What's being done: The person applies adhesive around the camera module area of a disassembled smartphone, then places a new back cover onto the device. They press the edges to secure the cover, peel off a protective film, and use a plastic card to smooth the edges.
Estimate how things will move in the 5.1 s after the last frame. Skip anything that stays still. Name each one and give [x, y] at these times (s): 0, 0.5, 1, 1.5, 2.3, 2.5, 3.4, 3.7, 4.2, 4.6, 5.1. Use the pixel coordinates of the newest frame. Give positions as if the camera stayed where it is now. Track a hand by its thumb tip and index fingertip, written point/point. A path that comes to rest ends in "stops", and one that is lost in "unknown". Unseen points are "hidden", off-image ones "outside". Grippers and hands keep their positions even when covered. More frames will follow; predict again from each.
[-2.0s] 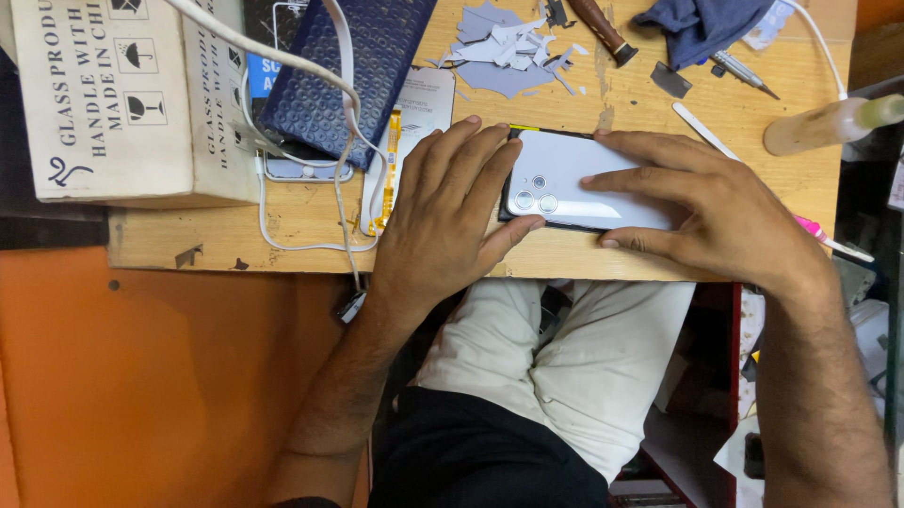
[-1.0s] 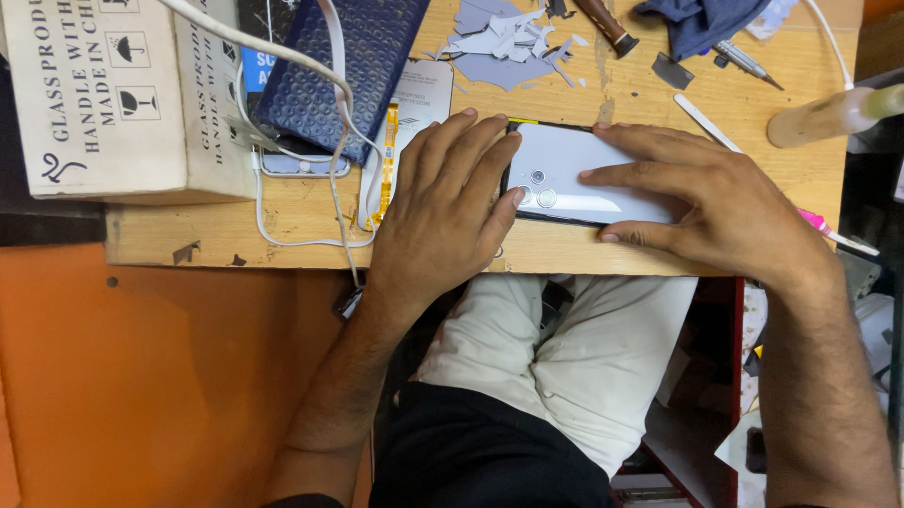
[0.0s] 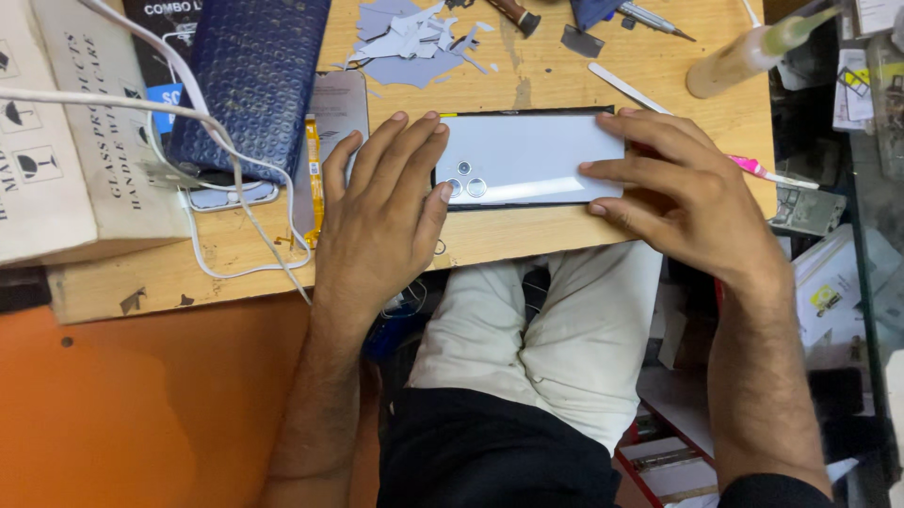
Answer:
pale lavender smartphone: [530, 159] [535, 166] [538, 170] [557, 213] [571, 315] [582, 344] [615, 398] [620, 410] [601, 331] [554, 170] [549, 173]
left hand: [444, 192]/[439, 135] [449, 193]/[444, 140] [489, 207]/[450, 134] [495, 229]/[457, 150] [491, 289]/[493, 244] [496, 289]/[491, 248] [546, 409]/[562, 410] [558, 437]/[580, 437] [539, 367]/[554, 353] [508, 210]/[519, 195] [529, 209]/[537, 188]
right hand: [593, 217]/[587, 175] [594, 210]/[593, 177] [591, 216]/[599, 174] [635, 208]/[655, 149] [651, 373]/[690, 343] [626, 385]/[634, 386] [669, 416]/[684, 425] [681, 423]/[694, 435] [641, 339]/[658, 356] [603, 193]/[609, 191] [613, 170]/[614, 151]

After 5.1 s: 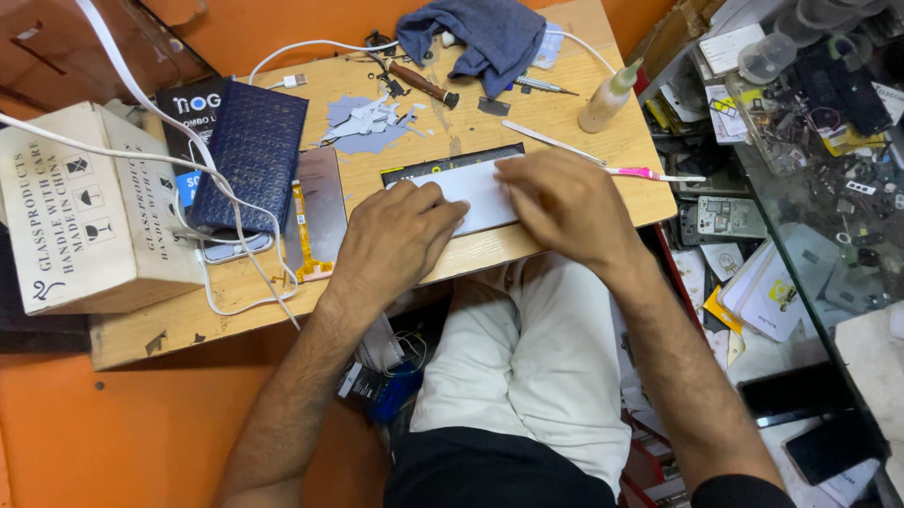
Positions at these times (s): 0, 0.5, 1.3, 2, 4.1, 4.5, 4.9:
pale lavender smartphone: [463, 198] [477, 191] [467, 192] [471, 185] [461, 306] [465, 325] [483, 344]
blue cloth: [477, 35] [462, 59] [442, 202] [434, 224] [634, 96] stops
black tape dispenser: hidden hidden hidden hidden hidden [854, 200] [524, 168]
left hand: [455, 228]/[459, 212] [456, 218]/[461, 201] [450, 218]/[448, 203] [454, 211]/[451, 199] [462, 289]/[457, 252] [462, 305]/[461, 269] [468, 316]/[477, 272]
right hand: [512, 186]/[508, 172] [538, 32]/[560, 39] [479, 232]/[468, 219] [468, 239]/[463, 229] unknown

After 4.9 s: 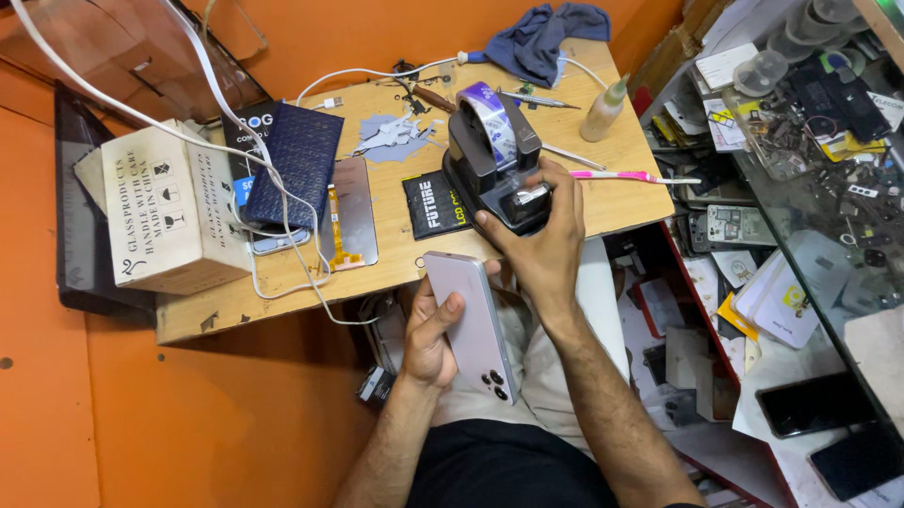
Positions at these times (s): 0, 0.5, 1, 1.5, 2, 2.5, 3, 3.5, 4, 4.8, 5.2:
pale lavender smartphone: [472, 325] [497, 294] [504, 299] [533, 298] [529, 290] [525, 291] [519, 291] [508, 292] [515, 297] [523, 297] [524, 299]
black tape dispenser: [497, 162] [474, 157] stops
left hand: [457, 297]/[465, 261] [480, 257]/[496, 216] [495, 269]/[502, 231] [537, 292]/[526, 263] [532, 290]/[521, 264] [528, 285]/[518, 260] [521, 280]/[509, 252] [510, 282]/[498, 256] [518, 294]/[500, 269] [533, 299]/[514, 277] [537, 305]/[515, 280]
right hand: [490, 218]/[537, 184] [548, 179]/[544, 184] [554, 215]/[553, 215] [570, 275]/[577, 266] [549, 273]/[577, 261] [564, 279]/[571, 270] [565, 281]/[565, 278] [610, 282]/[616, 277] [594, 289]/[605, 283] [564, 279]/[572, 285] [556, 279]/[563, 293]

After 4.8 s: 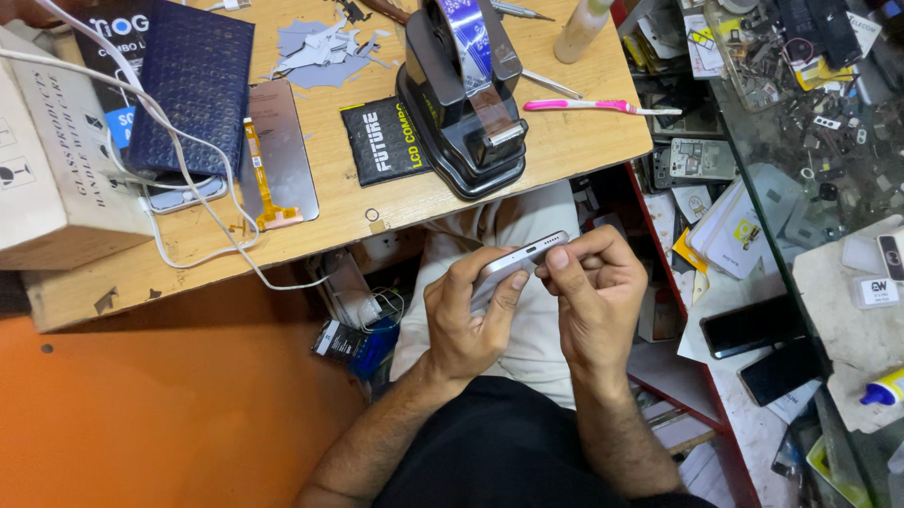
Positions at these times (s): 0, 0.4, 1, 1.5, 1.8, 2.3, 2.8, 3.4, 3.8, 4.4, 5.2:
pale lavender smartphone: [511, 271] [512, 273] [504, 279] [510, 302] [500, 346] [500, 276] [501, 253] [540, 256] [539, 259] [524, 274] [529, 308]
left hand: [524, 274]/[503, 249] [528, 281]/[504, 254] [533, 281]/[497, 253] [543, 310]/[510, 287] [519, 355]/[511, 343] [474, 220]/[495, 212] [456, 193]/[477, 163] [517, 238]/[519, 198] [522, 239]/[527, 200] [527, 259]/[504, 228] [527, 316]/[519, 288]
right hand: [559, 250]/[567, 256] [550, 249]/[555, 263] [539, 265]/[539, 244] [553, 272]/[560, 272] [549, 345]/[542, 324] [545, 122]/[546, 120] [531, 173]/[528, 178] [561, 233]/[569, 222] [534, 223]/[545, 212] [548, 255]/[536, 222] [528, 272]/[512, 232]

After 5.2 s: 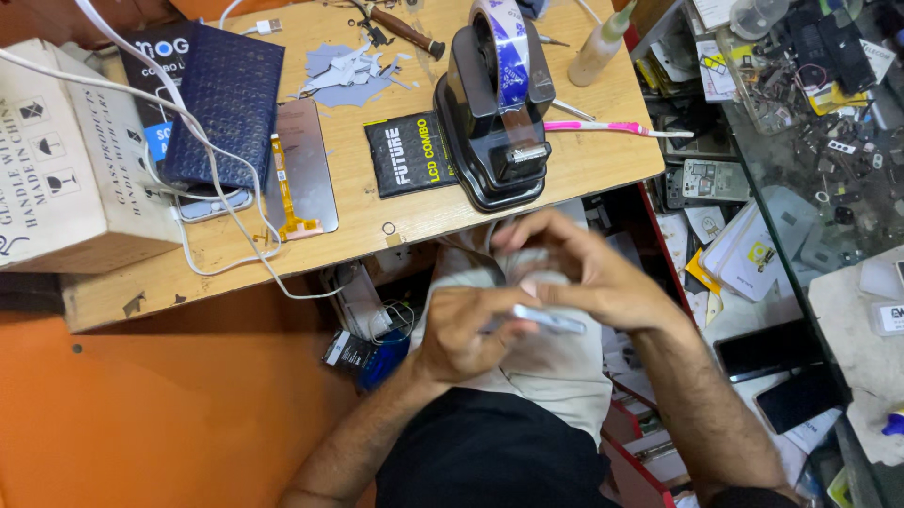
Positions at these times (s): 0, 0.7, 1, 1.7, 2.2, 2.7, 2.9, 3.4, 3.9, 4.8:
pale lavender smartphone: [537, 319] [512, 266] [517, 263] [499, 272] [490, 271] [490, 328] [492, 340] [487, 282] [502, 259] [487, 267]
left hand: [534, 327]/[527, 298] [469, 191]/[499, 196] [502, 213]/[506, 195] [519, 237]/[490, 217] [524, 243]/[486, 222] [496, 259]/[531, 256] [499, 264]/[537, 276] [471, 208]/[499, 198] [476, 192]/[499, 169] [498, 247]/[480, 207]
right hand: [537, 283]/[522, 243] [542, 183]/[542, 187] [588, 195]/[588, 192] [553, 264]/[566, 245] [532, 256]/[551, 237] [515, 295]/[529, 196] [518, 308]/[518, 196] [551, 138]/[553, 126] [547, 177]/[547, 178] [542, 283]/[543, 264]

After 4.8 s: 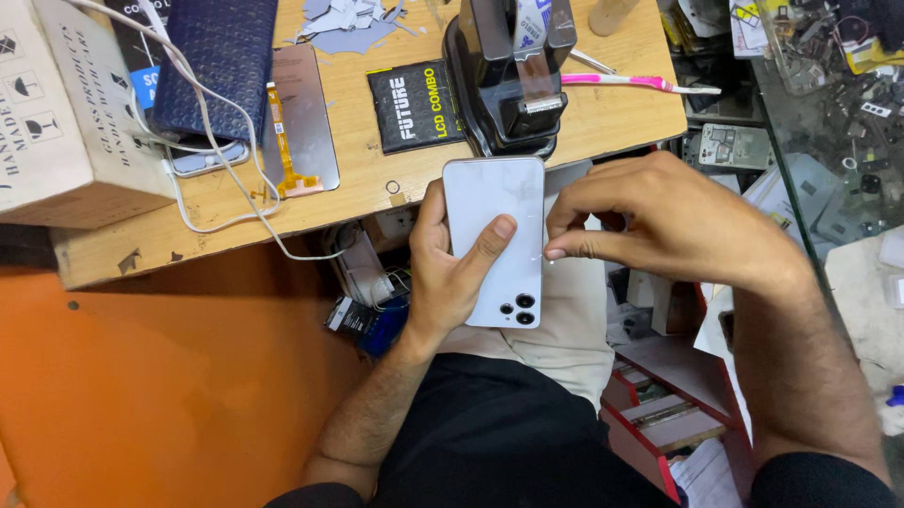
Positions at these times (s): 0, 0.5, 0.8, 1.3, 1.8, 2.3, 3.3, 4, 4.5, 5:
pale lavender smartphone: [494, 243] [492, 251] [486, 265] [495, 271] [525, 290] [463, 220] [506, 198] [506, 214] [493, 222] [464, 236]
left hand: [507, 221]/[488, 179] [533, 249]/[496, 182] [500, 239]/[503, 182] [486, 235]/[523, 214] [540, 310]/[507, 229] [424, 225]/[444, 202] [473, 179]/[484, 138] [478, 213]/[477, 172] [467, 229]/[467, 194] [455, 251]/[480, 222]
right hand: [553, 260]/[555, 240] [540, 262]/[550, 237] [521, 258]/[535, 197] [501, 269]/[509, 147] [558, 258]/[551, 229] [607, 232]/[582, 210] [641, 182]/[631, 174] [600, 244]/[608, 244] [575, 248]/[589, 211] [570, 257]/[556, 260]

